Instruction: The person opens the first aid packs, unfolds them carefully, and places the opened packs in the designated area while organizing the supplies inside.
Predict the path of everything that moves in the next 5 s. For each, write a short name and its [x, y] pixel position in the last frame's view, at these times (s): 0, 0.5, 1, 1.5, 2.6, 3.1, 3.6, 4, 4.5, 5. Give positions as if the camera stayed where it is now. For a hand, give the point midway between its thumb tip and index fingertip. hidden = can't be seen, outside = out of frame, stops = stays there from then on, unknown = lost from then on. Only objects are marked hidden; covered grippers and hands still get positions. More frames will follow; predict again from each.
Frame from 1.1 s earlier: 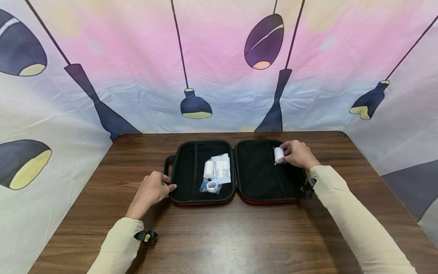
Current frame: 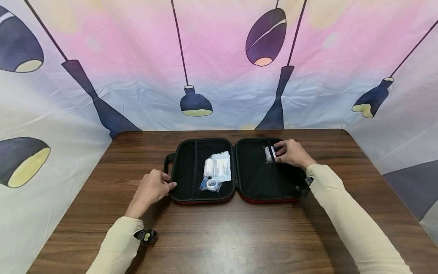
wrapped white gauze roll: [270, 154] [269, 154] [266, 156] [258, 156] stops
wrapped white gauze roll: [209, 167] [209, 167] [209, 167] [209, 167] [209, 167] [209, 167] [209, 167] [209, 165] [226, 154] [265, 151]
right hand: [270, 153] [269, 155] [269, 155] [269, 153] [218, 162] [205, 165] [203, 166] [204, 165] [223, 155] [262, 151]

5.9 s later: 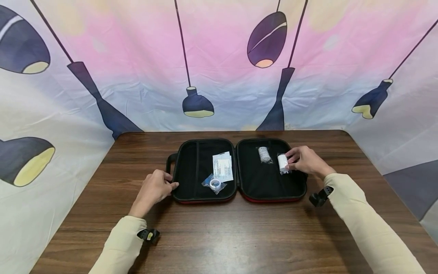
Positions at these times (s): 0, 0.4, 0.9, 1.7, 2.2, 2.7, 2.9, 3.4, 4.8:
wrapped white gauze roll: [283, 163] [278, 163] [271, 164] [269, 163] stops
right hand: [281, 162] [275, 163] [272, 163] [272, 163] [267, 160] [244, 165] [235, 168] [217, 178] [212, 180]

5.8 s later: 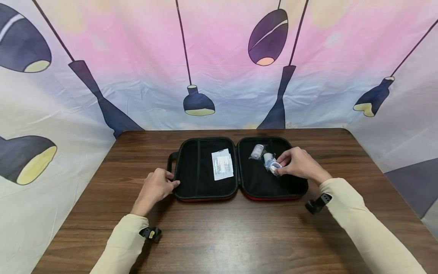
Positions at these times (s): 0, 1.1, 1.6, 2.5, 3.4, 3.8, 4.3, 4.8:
tape roll in clear and blue wrapper: [275, 167] [287, 172] [288, 172] [282, 173] [273, 177] stops
right hand: [271, 169] [284, 174] [285, 174] [280, 174] [277, 175] [279, 176] [280, 174] [287, 167]

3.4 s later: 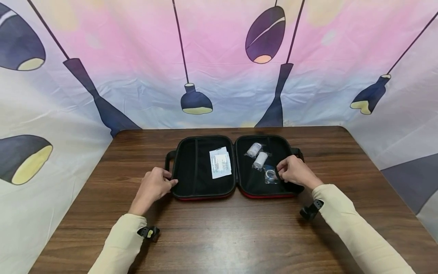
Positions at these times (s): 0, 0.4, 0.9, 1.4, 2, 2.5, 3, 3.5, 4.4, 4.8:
large white dressing packet: [220, 164] [220, 164] [220, 164] [220, 164] [220, 164] [220, 164] [223, 161] [223, 161] [207, 150] [190, 149]
left hand: [167, 180] [168, 180] [168, 179] [169, 175] [199, 168] [205, 167] [211, 167] [211, 166] [194, 153] [175, 151]
right hand: [274, 173] [277, 174] [277, 172] [285, 165] [294, 166] [294, 169] stops

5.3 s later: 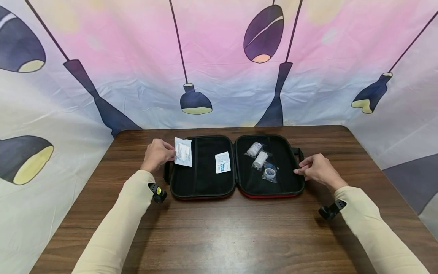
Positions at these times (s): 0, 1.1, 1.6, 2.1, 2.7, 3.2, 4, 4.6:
large white dressing packet: [183, 151] [202, 154] [206, 154] stops
left hand: [169, 152] [184, 156] [188, 155] [186, 154] [200, 155] [209, 157] [212, 157] [210, 151]

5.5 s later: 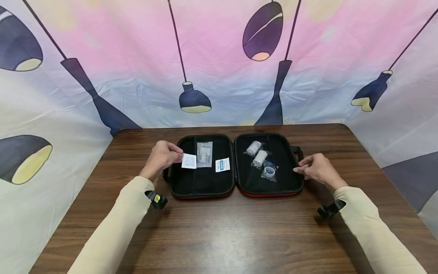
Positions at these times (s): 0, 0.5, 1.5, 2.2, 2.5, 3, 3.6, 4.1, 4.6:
small white wipe sachet: [189, 161] [186, 170] [199, 172] stops
left hand: [176, 155] [173, 164] [185, 166] [193, 161] [203, 162] [209, 163] [213, 164] stops

